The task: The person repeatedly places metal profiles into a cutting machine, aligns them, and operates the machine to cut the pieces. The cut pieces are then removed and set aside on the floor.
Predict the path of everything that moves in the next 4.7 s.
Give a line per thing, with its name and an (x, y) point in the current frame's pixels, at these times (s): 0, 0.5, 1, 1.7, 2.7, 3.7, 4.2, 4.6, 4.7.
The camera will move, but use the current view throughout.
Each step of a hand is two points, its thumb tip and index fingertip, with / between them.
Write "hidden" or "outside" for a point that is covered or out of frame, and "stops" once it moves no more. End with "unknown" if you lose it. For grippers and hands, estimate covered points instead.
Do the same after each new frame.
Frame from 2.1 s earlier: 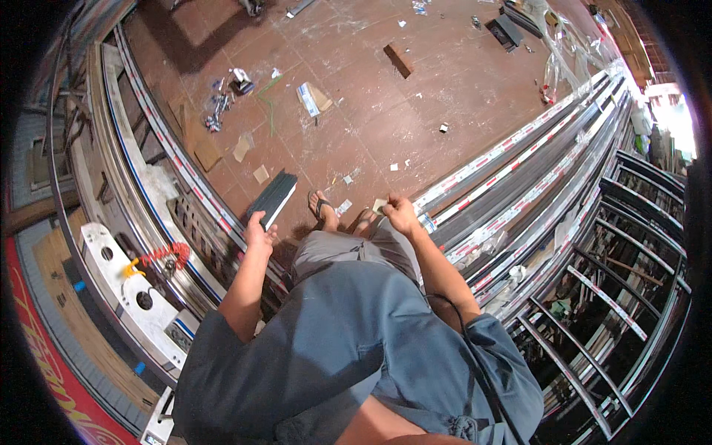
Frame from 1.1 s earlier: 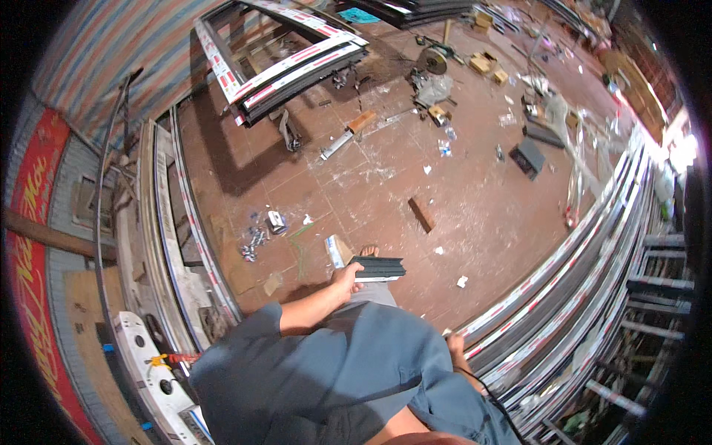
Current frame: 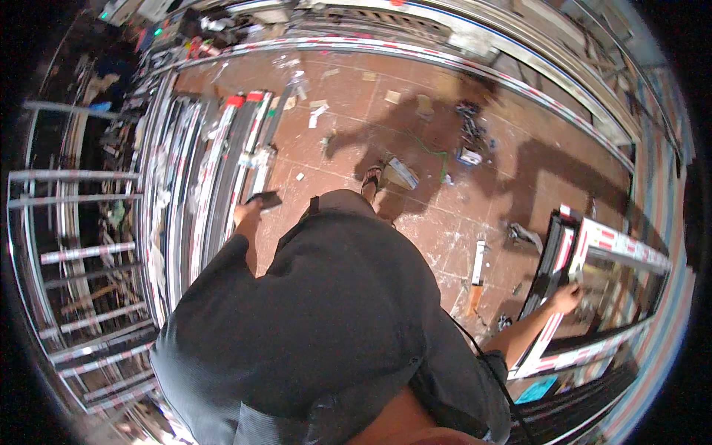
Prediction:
short dark grey metal profile: (265, 200) (261, 224) (276, 188) (327, 175) (410, 207) (421, 267) (425, 328) (422, 319) (426, 314)
small silver metal block: (299, 176) (299, 176) (299, 176) (299, 176) (299, 176) (470, 201) (562, 269) (566, 231) hidden
left hand: (260, 202)/(257, 213) (267, 225)/(254, 225) (275, 189)/(265, 187) (311, 173)/(319, 182) (307, 187)/(299, 182) (465, 207)/(471, 203) (568, 290)/(575, 293) (438, 251)/(450, 239) (384, 240)/(390, 228)
right hand: (581, 275)/(581, 280) (577, 269)/(575, 277) (440, 217)/(453, 212) (339, 185)/(340, 173) (410, 217)/(413, 216) (403, 275)/(410, 279) (419, 324)/(411, 327) (411, 315)/(406, 319) (412, 313)/(410, 316)

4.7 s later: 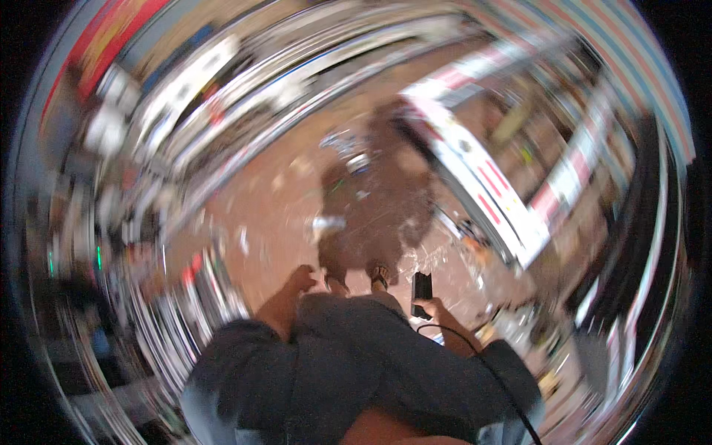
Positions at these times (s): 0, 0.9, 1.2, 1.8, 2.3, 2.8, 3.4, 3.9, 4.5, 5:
short dark grey metal profile: (422, 294) (305, 272) (304, 280) (300, 281) (262, 254) (205, 209) (154, 198) (158, 194) (120, 196) (123, 193)
small silver metal block: (293, 345) (293, 345) (293, 345) (281, 327) (205, 306) (158, 279) (122, 246) (107, 209) (92, 167) (99, 166)
left hand: (319, 271)/(318, 261) (320, 365)/(330, 369) (309, 346)/(319, 350) (290, 322)/(296, 327) (210, 307)/(214, 312) (164, 280)/(164, 281) (125, 250)/(128, 246) (113, 211)/(118, 212) (95, 163)/(97, 163) (98, 163)/(100, 166)
right hand: (409, 304)/(413, 308) (323, 286)/(314, 263) (311, 292)/(310, 276) (303, 290)/(306, 273) (267, 255)/(279, 250) (210, 210)/(215, 213) (155, 197)/(160, 200) (158, 196)/(163, 200) (118, 207)/(123, 207) (121, 201)/(124, 202)

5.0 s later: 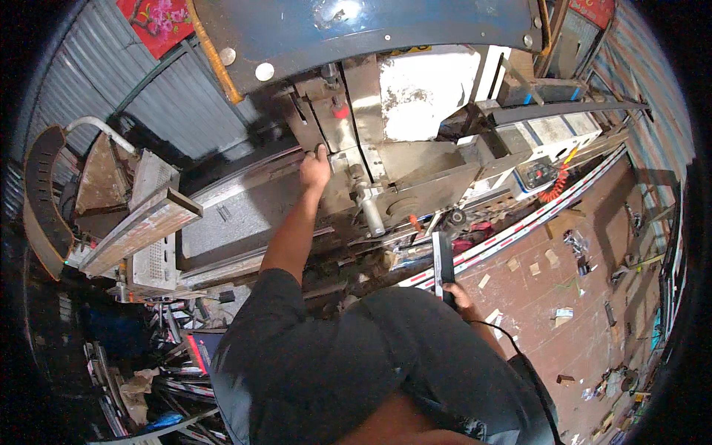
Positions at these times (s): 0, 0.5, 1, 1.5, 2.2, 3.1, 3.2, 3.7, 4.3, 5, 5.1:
short dark grey metal profile: (444, 267) (451, 261) (461, 269) (458, 274) (459, 275) (462, 274) (462, 274) (418, 241) (306, 174) (324, 170) (322, 169)
small silver metal block: (337, 161) (348, 166) (361, 149) (346, 163) (344, 162) (364, 154) (360, 155) (362, 147) stops
left hand: (325, 149)/(320, 159) (349, 179)/(344, 159) (357, 157)/(354, 148) (342, 147)/(341, 168) (343, 169)/(337, 154) (361, 159)/(352, 146) (359, 159)/(349, 147) (383, 231)/(386, 182) (297, 199)/(289, 167) (311, 189)/(317, 156) (309, 187)/(316, 154)
right hand: (445, 286)/(438, 285) (450, 280)/(447, 277) (456, 289)/(453, 288) (454, 290)/(452, 290) (456, 291)/(454, 292) (458, 295)/(458, 288) (458, 297)/(460, 288) (454, 262)/(441, 229) (371, 154)/(381, 148) (370, 153)/(377, 151) (369, 153)/(376, 153)

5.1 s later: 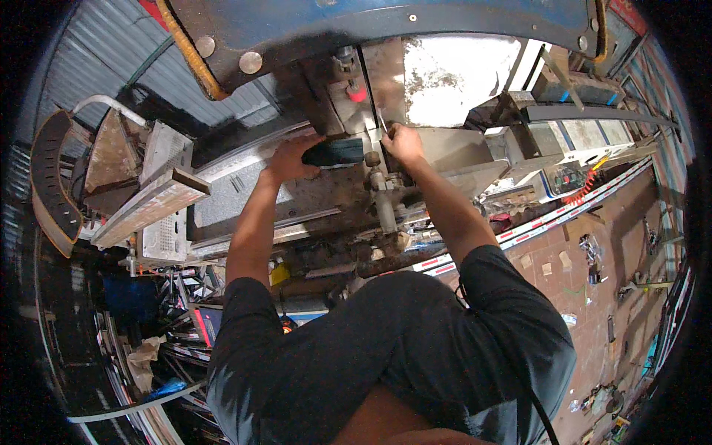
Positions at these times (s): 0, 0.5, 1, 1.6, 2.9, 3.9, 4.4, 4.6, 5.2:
short dark grey metal profile: (330, 152) (336, 149) (345, 147) (344, 148) (344, 148) (349, 144) (345, 149) stops
left hand: (316, 171)/(324, 136) (322, 168)/(331, 134) (332, 169)/(339, 134) (332, 168)/(335, 135) (332, 168)/(333, 135) (327, 159)/(338, 133) (332, 170)/(334, 138) stops
right hand: (383, 136)/(391, 135) (382, 136)/(390, 135) (383, 136)/(391, 136) (395, 144)/(398, 142) (344, 239)/(345, 222) (332, 183)/(332, 155) (391, 133)/(392, 127) (391, 144)/(389, 129) (385, 147)/(385, 128)

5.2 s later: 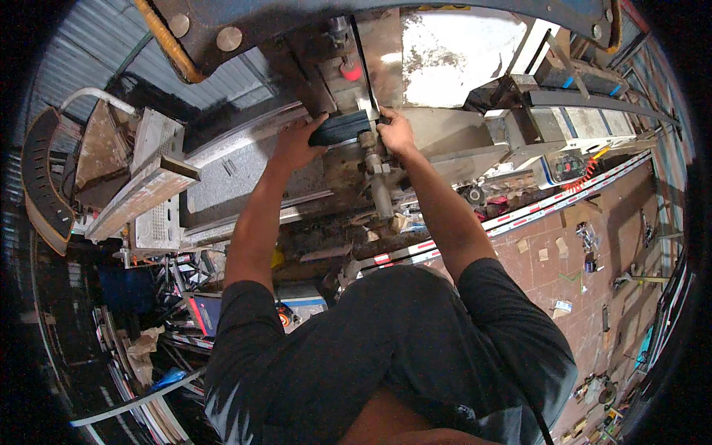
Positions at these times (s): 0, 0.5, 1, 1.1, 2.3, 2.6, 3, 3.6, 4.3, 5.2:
short dark grey metal profile: (337, 128) (339, 128) (345, 126) (346, 125) (341, 124) (349, 118) (332, 127) stops
left hand: (324, 152)/(326, 115) (327, 146)/(328, 112) (327, 138)/(332, 112) (329, 137)/(333, 111) (325, 143)/(326, 109) (353, 174)/(324, 140) (271, 310)/(260, 312) (258, 323)/(254, 327) (260, 332)/(256, 333) (272, 200)/(255, 174)
right hand: (381, 127)/(382, 107) (324, 192)/(322, 174) (333, 176)/(334, 135) (334, 178)/(334, 135) (325, 149)/(329, 137) (351, 152)/(357, 143) (355, 160)/(348, 127) (343, 168)/(339, 140) (341, 171)/(330, 137) (341, 166)/(340, 146)

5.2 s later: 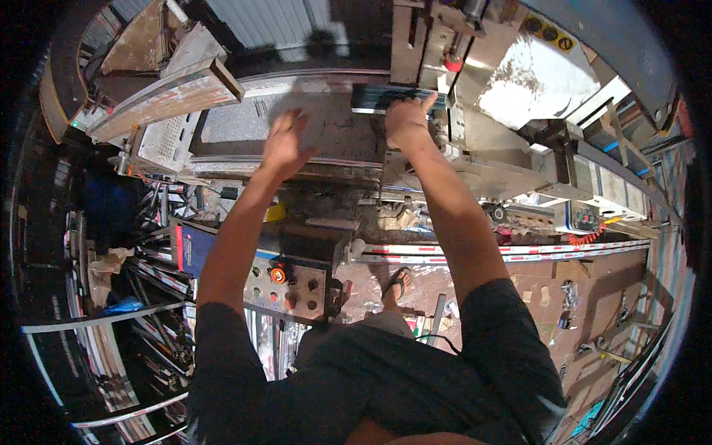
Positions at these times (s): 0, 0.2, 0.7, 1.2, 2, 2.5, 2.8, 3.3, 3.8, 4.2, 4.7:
short dark grey metal profile: (398, 99) (391, 98) (394, 99) (395, 99) (396, 98) (401, 99) (395, 99) (380, 101) stops
left hand: (315, 147)/(308, 113) (351, 121)/(353, 71) (358, 112)/(362, 82) (365, 103)/(366, 77) (361, 105)/(366, 86) stops
right hand: (398, 136)/(401, 118) (395, 137)/(403, 102) (327, 229)/(345, 199) (328, 328)/(341, 308) (313, 332)/(326, 311) (312, 322)/(326, 312) (300, 317)/(310, 311) (302, 316)/(310, 311) (310, 323)/(318, 319) (304, 321)/(312, 317) (305, 315)/(314, 313)

